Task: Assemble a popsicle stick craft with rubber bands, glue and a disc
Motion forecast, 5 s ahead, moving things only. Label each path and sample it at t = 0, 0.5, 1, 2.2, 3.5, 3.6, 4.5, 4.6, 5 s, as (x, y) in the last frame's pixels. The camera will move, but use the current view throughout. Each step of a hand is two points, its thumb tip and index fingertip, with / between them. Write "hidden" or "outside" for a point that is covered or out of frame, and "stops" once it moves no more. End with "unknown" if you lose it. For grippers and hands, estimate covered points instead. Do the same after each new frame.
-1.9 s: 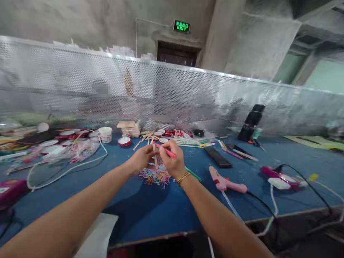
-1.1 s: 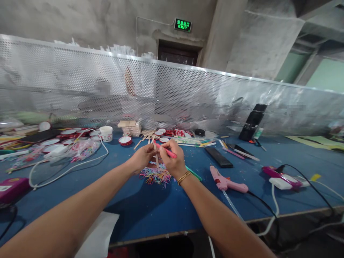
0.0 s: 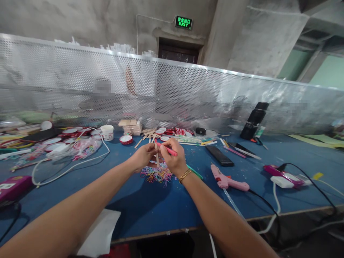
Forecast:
right hand: (163, 146)/(163, 149) (163, 146)/(163, 148) (164, 145)/(162, 143) (162, 142)/(160, 141) (163, 142)/(163, 146) stops

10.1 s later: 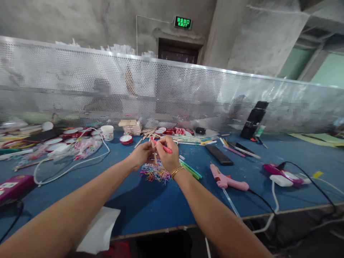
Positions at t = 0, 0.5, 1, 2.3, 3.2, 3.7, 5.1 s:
left hand: (163, 150)/(161, 147) (162, 149)/(161, 147) (162, 150)/(161, 148) (162, 153)/(156, 150) stops

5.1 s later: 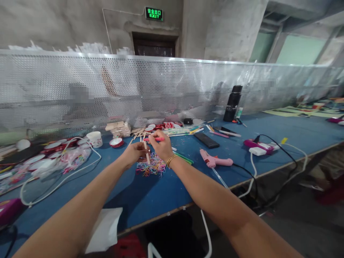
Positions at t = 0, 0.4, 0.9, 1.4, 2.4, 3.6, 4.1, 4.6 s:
pink marker: (156, 139) (155, 138) (156, 139) (156, 138) (162, 133) (175, 148) (176, 149) (181, 149)
left hand: (154, 152)/(149, 149) (154, 152)/(149, 149) (154, 152)/(149, 150) (154, 152)/(149, 149) (152, 149)/(148, 148) stops
right hand: (151, 135)/(153, 140) (151, 134)/(152, 140) (152, 135)/(153, 140) (152, 134)/(154, 140) (156, 130)/(154, 131) (179, 152)/(179, 151) (179, 151)/(180, 150) (184, 148)/(185, 147)

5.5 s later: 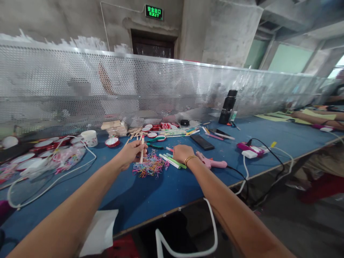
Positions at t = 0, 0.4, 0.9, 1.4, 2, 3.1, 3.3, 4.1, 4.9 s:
teal marker: (171, 150) (163, 148) (172, 150) (153, 140) (158, 149) stops
left hand: (148, 146)/(146, 148) (146, 144)/(147, 147) (144, 144)/(149, 146) (153, 151)/(150, 151) (157, 154)/(151, 153) stops
right hand: (175, 154)/(175, 154) (166, 150)/(167, 151) (178, 152)/(175, 150) (151, 140)/(154, 133) (154, 146)/(154, 148) stops

